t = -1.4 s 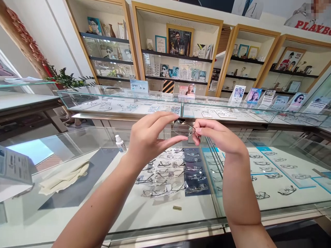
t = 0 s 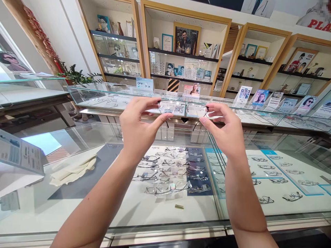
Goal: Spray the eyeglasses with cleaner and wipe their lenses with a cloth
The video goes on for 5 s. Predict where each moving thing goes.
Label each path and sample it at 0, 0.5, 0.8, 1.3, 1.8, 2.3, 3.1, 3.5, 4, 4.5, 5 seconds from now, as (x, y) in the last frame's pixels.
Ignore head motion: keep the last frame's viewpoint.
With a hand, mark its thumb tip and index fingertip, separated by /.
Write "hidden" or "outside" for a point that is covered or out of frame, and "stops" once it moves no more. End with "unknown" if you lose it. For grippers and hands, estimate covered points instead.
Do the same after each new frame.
black thin-framed eyeglasses: (184, 110) (185, 108) (184, 109) (184, 111) (186, 108) (186, 109) (184, 110) (185, 109) (181, 108) (177, 109) (174, 109)
left hand: (172, 113)/(164, 100) (171, 114)/(163, 101) (173, 114)/(164, 104) (175, 115)/(166, 104) (171, 113)/(165, 103) (171, 113)/(164, 102) (175, 115)/(166, 104) (172, 113)/(163, 101) (174, 114)/(159, 100) (175, 114)/(155, 100) (175, 117)/(152, 103)
right hand: (202, 118)/(204, 108) (205, 117)/(206, 108) (204, 117)/(205, 108) (202, 119)/(202, 110) (204, 116)/(207, 106) (204, 116)/(207, 107) (204, 119)/(204, 110) (204, 115)/(206, 104) (199, 117)/(201, 106) (196, 117)/(198, 107) (204, 110)/(199, 108)

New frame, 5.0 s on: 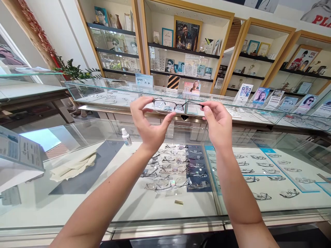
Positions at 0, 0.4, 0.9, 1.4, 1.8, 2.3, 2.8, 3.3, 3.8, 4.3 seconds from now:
black thin-framed eyeglasses: (175, 105) (174, 106) (177, 106) (179, 113) (176, 117) (181, 119) (184, 117) (182, 119) (186, 120) (185, 119)
left hand: (176, 114)/(152, 99) (176, 114)/(153, 99) (176, 113)/(159, 99) (178, 115)/(165, 99) (185, 120)/(176, 107) (181, 117)/(175, 107) (183, 119)/(179, 119) (183, 122)/(179, 125) stops
right hand: (206, 107)/(201, 105) (205, 107)/(200, 106) (203, 108)/(201, 105) (197, 112)/(194, 111) (183, 121)/(180, 119) (180, 122)/(183, 123) (182, 120)/(183, 122) (181, 123)/(182, 125) (186, 121)/(188, 124) (183, 120)/(185, 122)

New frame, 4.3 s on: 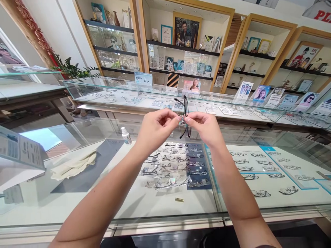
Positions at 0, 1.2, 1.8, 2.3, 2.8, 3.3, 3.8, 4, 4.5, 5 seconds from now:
black thin-framed eyeglasses: (185, 117) (130, 191) (132, 196) (126, 188) stops
purple-toned eyeglasses with tag: hidden hidden hidden (151, 161) (156, 155) (184, 136) (186, 141) (186, 141) (188, 142) (187, 140)
left hand: (182, 118)/(178, 123) (131, 181)/(132, 183) (134, 184)/(134, 185) (140, 172)/(141, 170) (149, 158)/(146, 159) (185, 139)/(180, 141) (186, 145)/(182, 148) (186, 146)/(183, 148) (189, 149)/(185, 150) (185, 145)/(182, 147)
right hand: (182, 118)/(185, 120) (195, 148)/(198, 145) (196, 147)/(199, 146) (197, 146)/(199, 146) (199, 147)/(199, 147) (194, 148)/(194, 148) (194, 151)/(192, 140) (192, 150)/(191, 141) (188, 151)/(188, 143) (199, 142)/(197, 138)

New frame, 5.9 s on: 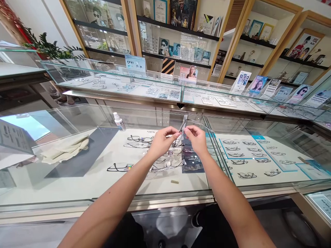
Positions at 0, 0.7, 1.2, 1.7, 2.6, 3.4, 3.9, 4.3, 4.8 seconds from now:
purple-toned eyeglasses with tag: (183, 127) (181, 130) (180, 129) (185, 131) (181, 131) (185, 132) (189, 131) (190, 129) (186, 132)
small white spray bottle: (119, 121) (119, 121) (119, 121) (119, 121) (119, 121) (118, 120) (115, 115) (137, 106) (161, 126)
left hand: (183, 134)/(179, 136) (170, 122)/(167, 125) (167, 121)/(164, 123) (176, 127)/(174, 130) (180, 133)/(178, 134) (136, 124)/(127, 121) (130, 121)/(125, 116) (147, 116)/(136, 113) (156, 113)/(169, 126)
right hand: (184, 129)/(184, 130) (190, 127)/(192, 131) (192, 126)/(193, 131) (198, 124)/(200, 112) (176, 137)/(174, 134) (187, 133)/(182, 134) (189, 132)/(184, 133) (190, 130)/(186, 132) (188, 130)/(184, 135)

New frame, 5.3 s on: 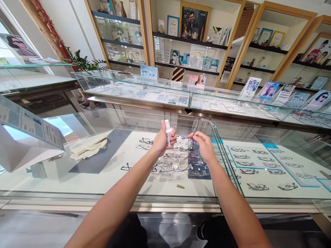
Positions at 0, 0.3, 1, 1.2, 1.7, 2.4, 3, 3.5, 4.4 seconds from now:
purple-toned eyeglasses with tag: (193, 135) (192, 135) (191, 135) (190, 136) (185, 137) (194, 131) (196, 131) (195, 131) (198, 131)
small white spray bottle: (169, 133) (167, 133) (172, 133) (173, 135) (176, 135) (182, 142) (161, 132) (156, 131) (143, 120)
left hand: (163, 117)/(172, 136) (161, 117)/(170, 138) (170, 120)/(178, 133) (172, 121)/(177, 137) (178, 127)/(178, 138) (185, 135)/(182, 145) (161, 117)/(164, 122) (155, 114)/(157, 123) (135, 106)/(145, 112)
right hand: (193, 136)/(190, 140) (192, 137)/(190, 142) (191, 138)/(190, 143) (190, 139)/(188, 144) (186, 141)/(183, 146) (194, 134)/(190, 137) (195, 134)/(191, 136) stops

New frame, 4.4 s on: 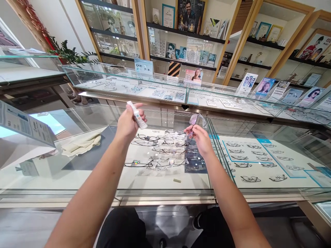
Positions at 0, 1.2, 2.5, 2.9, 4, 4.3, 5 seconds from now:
small white spray bottle: (137, 116) hidden hidden (108, 121) (113, 124) (114, 125) (117, 127)

